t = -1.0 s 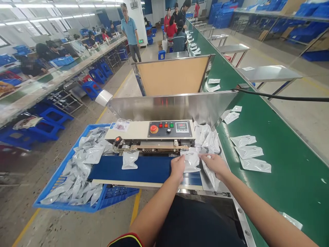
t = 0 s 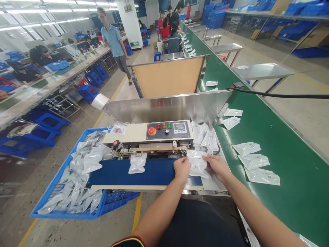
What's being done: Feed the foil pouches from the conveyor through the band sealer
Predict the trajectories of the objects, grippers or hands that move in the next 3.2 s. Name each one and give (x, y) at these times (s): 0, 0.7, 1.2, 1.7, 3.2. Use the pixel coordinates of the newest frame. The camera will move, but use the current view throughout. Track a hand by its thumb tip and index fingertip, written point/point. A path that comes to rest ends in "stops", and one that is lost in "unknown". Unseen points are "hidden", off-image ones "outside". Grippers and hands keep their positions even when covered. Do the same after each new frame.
white foil pouch: (197, 163) (162, 157) hidden hidden hidden
white foil pouch: hidden outside outside outside (219, 172)
white foil pouch: hidden outside outside outside (206, 170)
white foil pouch: hidden outside outside outside (191, 161)
left hand: (190, 154)/(190, 159) (165, 165)/(164, 162) (229, 180)/(223, 176) (256, 201)/(242, 195) (185, 154)/(185, 164)
right hand: (199, 155)/(202, 159) (228, 195)/(224, 198) outside outside (195, 154)/(203, 157)

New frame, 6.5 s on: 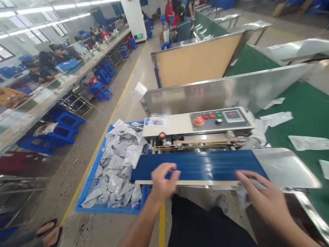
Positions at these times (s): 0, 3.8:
left hand: (174, 173)/(173, 168) (292, 162)/(279, 159)

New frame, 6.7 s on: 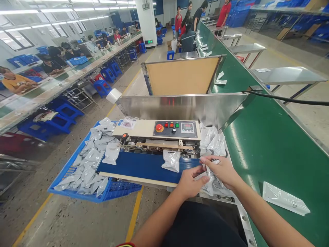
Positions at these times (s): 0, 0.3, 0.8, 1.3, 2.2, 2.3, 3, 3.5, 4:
white foil pouch: (207, 177) (206, 171) (200, 162) (131, 153) (131, 153) (131, 153) hidden hidden hidden
white foil pouch: (218, 185) (226, 183) (225, 176) (207, 171) (189, 162) (182, 160) hidden hidden hidden
left hand: (206, 176)/(204, 168) (202, 167)/(206, 169) (195, 152)/(193, 164) (202, 176)/(201, 170) (184, 152)/(185, 158) (176, 152)/(177, 156) (267, 203)/(255, 194) outside outside
right hand: (203, 155)/(203, 158) (211, 163)/(210, 164) (202, 156)/(211, 160) unknown

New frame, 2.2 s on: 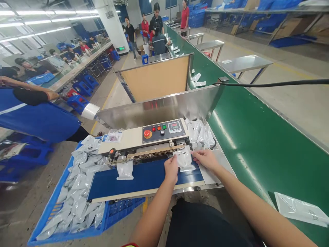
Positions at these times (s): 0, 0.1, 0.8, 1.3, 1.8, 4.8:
white foil pouch: (185, 161) (178, 160) hidden hidden hidden hidden
white foil pouch: hidden hidden outside outside outside (206, 163)
white foil pouch: hidden hidden outside outside outside (217, 168)
white foil pouch: hidden hidden outside outside outside (177, 162)
white foil pouch: hidden hidden (309, 216) (309, 216) outside (106, 168)
left hand: (178, 152)/(180, 157) (171, 155)/(172, 158) (258, 179)/(247, 174) outside/(320, 223) outside (183, 164)/(178, 160)
right hand: (191, 152)/(193, 157) (196, 159)/(198, 166) outside outside outside (198, 143)/(199, 151)

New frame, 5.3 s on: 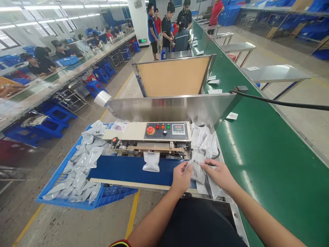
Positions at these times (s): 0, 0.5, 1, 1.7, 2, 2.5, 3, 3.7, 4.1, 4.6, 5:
white foil pouch: (197, 169) (191, 165) (165, 164) (165, 164) (165, 164) (165, 164) hidden hidden hidden hidden hidden
white foil pouch: (214, 184) (215, 181) (198, 171) (193, 165) (176, 163) (176, 163) (176, 163) (176, 163) hidden hidden hidden
white foil pouch: hidden hidden hidden hidden (204, 139) (198, 158) (189, 162) (151, 161) stops
white foil pouch: hidden hidden hidden hidden hidden hidden hidden (200, 159) (192, 163) (162, 161) (162, 161)
white foil pouch: hidden hidden hidden hidden hidden hidden hidden hidden hidden (206, 148) (207, 160)
left hand: (193, 163)/(194, 162) (187, 157)/(186, 160) (195, 176)/(193, 171) (187, 156)/(187, 161) (166, 159)/(164, 159) (198, 164)/(198, 159) (182, 156)/(184, 161) (198, 160)/(200, 160) (184, 155)/(185, 161) (182, 163)/(184, 163) (200, 159)/(202, 169)
right hand: (200, 161)/(201, 163) (195, 158)/(201, 160) (194, 159)/(192, 154) (196, 158)/(200, 161) (198, 138)/(201, 141) (202, 160)/(208, 167) (194, 155)/(197, 161) (204, 165)/(204, 163) (197, 157)/(202, 165) (208, 151)/(210, 154) (213, 156)/(209, 161)

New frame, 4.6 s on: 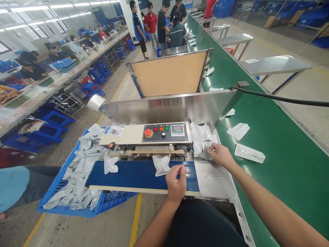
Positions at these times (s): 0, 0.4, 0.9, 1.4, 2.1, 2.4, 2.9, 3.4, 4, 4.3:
white foil pouch: (207, 150) (209, 166) (131, 160) (131, 160) (131, 160) (131, 160) hidden hidden hidden hidden
white foil pouch: hidden hidden (208, 150) (206, 162) (180, 163) (162, 163) (162, 163) (162, 163) hidden hidden
white foil pouch: (249, 153) (249, 153) (249, 153) (249, 153) (249, 153) (254, 159) (258, 164) (248, 186) (232, 194) (217, 215)
white foil pouch: (239, 131) (239, 131) (239, 131) (239, 131) (239, 131) (239, 131) (287, 136) (220, 165) (185, 167) (194, 182)
left hand: (183, 167)/(185, 165) (201, 161)/(203, 171) (168, 160)/(170, 161) (202, 163)/(201, 159) (172, 157)/(170, 159) (145, 175)/(146, 175) (160, 177)/(161, 178) (204, 163)/(208, 167) (179, 158)/(180, 170) (187, 166)/(186, 179)
right hand: (209, 151)/(211, 154) (214, 158)/(211, 163) (202, 145)/(205, 150) (209, 158)/(216, 165) (212, 152)/(212, 154) unknown

